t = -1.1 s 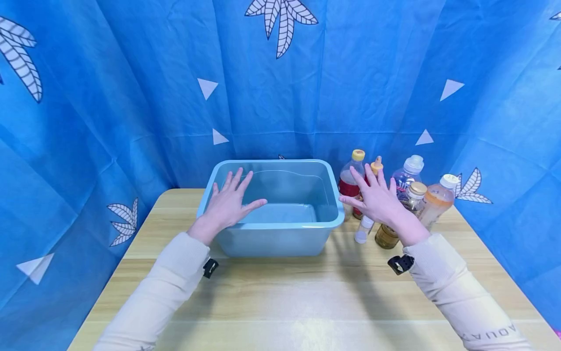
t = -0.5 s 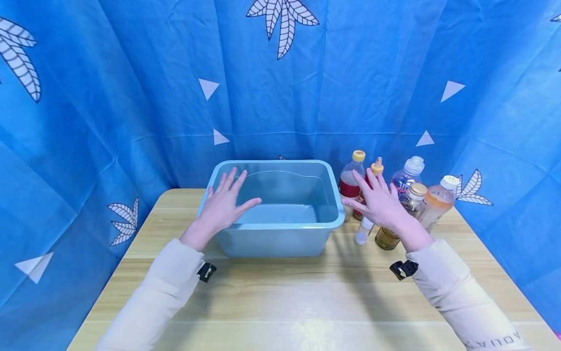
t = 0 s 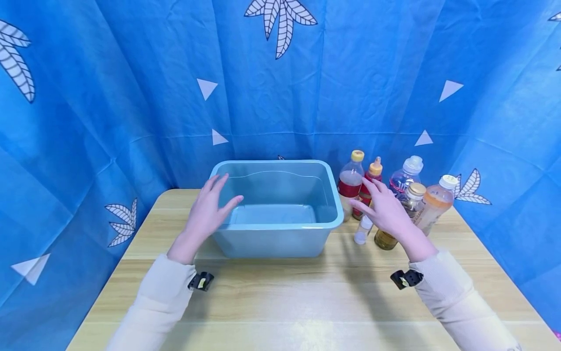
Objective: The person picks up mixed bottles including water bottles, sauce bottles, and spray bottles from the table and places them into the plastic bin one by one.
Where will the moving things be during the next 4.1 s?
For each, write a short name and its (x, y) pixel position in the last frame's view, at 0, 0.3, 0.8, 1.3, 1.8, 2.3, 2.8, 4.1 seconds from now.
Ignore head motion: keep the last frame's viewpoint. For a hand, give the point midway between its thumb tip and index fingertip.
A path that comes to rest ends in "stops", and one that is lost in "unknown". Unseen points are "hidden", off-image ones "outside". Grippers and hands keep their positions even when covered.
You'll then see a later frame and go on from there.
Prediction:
left hand: (230, 186) (217, 188) (202, 195) (197, 199) stops
right hand: (354, 190) (360, 195) (364, 201) (366, 209) stops

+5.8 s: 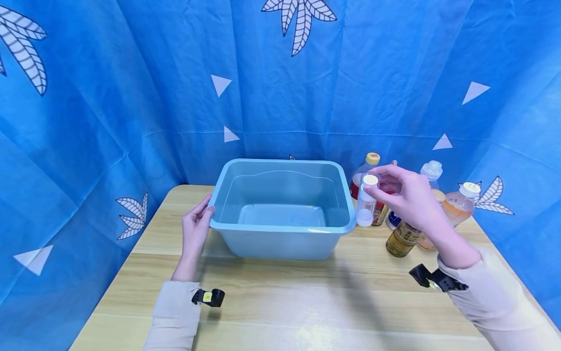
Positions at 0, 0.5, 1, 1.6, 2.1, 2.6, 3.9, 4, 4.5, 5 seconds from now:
small clear bottle with white cap: (367, 201) (345, 192) (325, 185) (304, 175) (287, 171) (278, 166) (261, 189) (260, 189) (257, 195) (256, 199)
right hand: (365, 183) (341, 171) (321, 164) (299, 154) (283, 151) (274, 148) (254, 175) (254, 176) (250, 183) (250, 187)

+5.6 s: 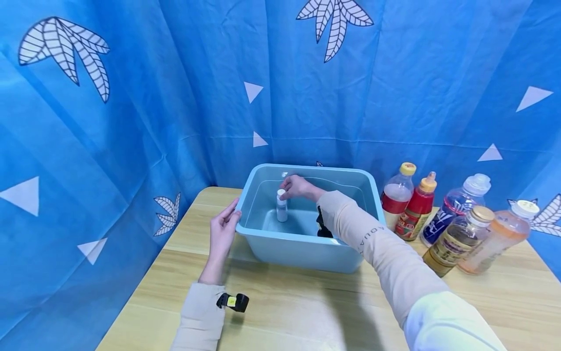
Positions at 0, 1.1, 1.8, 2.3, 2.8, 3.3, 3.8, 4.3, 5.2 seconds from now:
right hand: (277, 194) (276, 187) (279, 173) (285, 163) (297, 159) (310, 167) (330, 173) (352, 183) (420, 206)

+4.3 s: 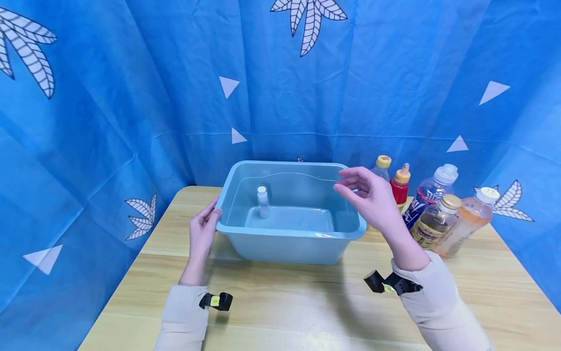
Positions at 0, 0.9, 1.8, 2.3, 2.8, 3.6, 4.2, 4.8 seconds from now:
right hand: (335, 181) (400, 200) (449, 200) (453, 199) (446, 203) (442, 204) stops

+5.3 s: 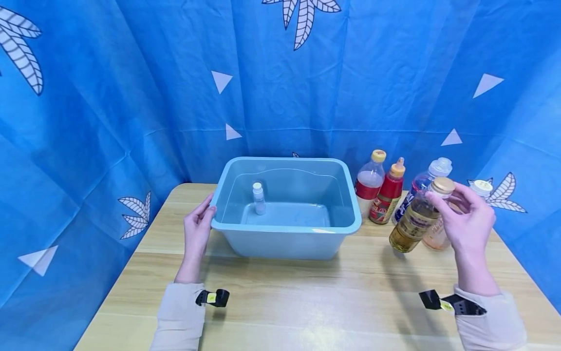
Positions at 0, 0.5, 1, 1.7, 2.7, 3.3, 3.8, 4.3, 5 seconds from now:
amber tea bottle with gold cap: (419, 217) (416, 208) (412, 197) (401, 175) (357, 150) (329, 151) (309, 160) (300, 169) (293, 177)
right hand: (436, 189) (435, 176) (434, 159) (421, 129) (364, 101) (330, 106) (307, 121) (296, 133) (287, 144)

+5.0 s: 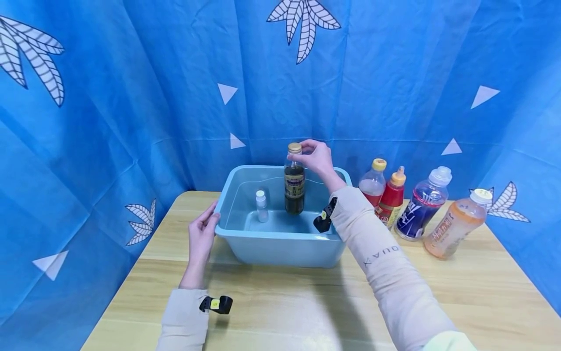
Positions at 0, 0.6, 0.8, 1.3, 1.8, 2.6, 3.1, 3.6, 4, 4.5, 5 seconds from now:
amber tea bottle with gold cap: (295, 182) (290, 188) (289, 189) (287, 193) stops
right hand: (290, 151) (285, 159) (284, 159) (282, 164) (281, 166) (280, 168) (285, 159) (295, 149) (309, 147) (334, 157) (358, 165)

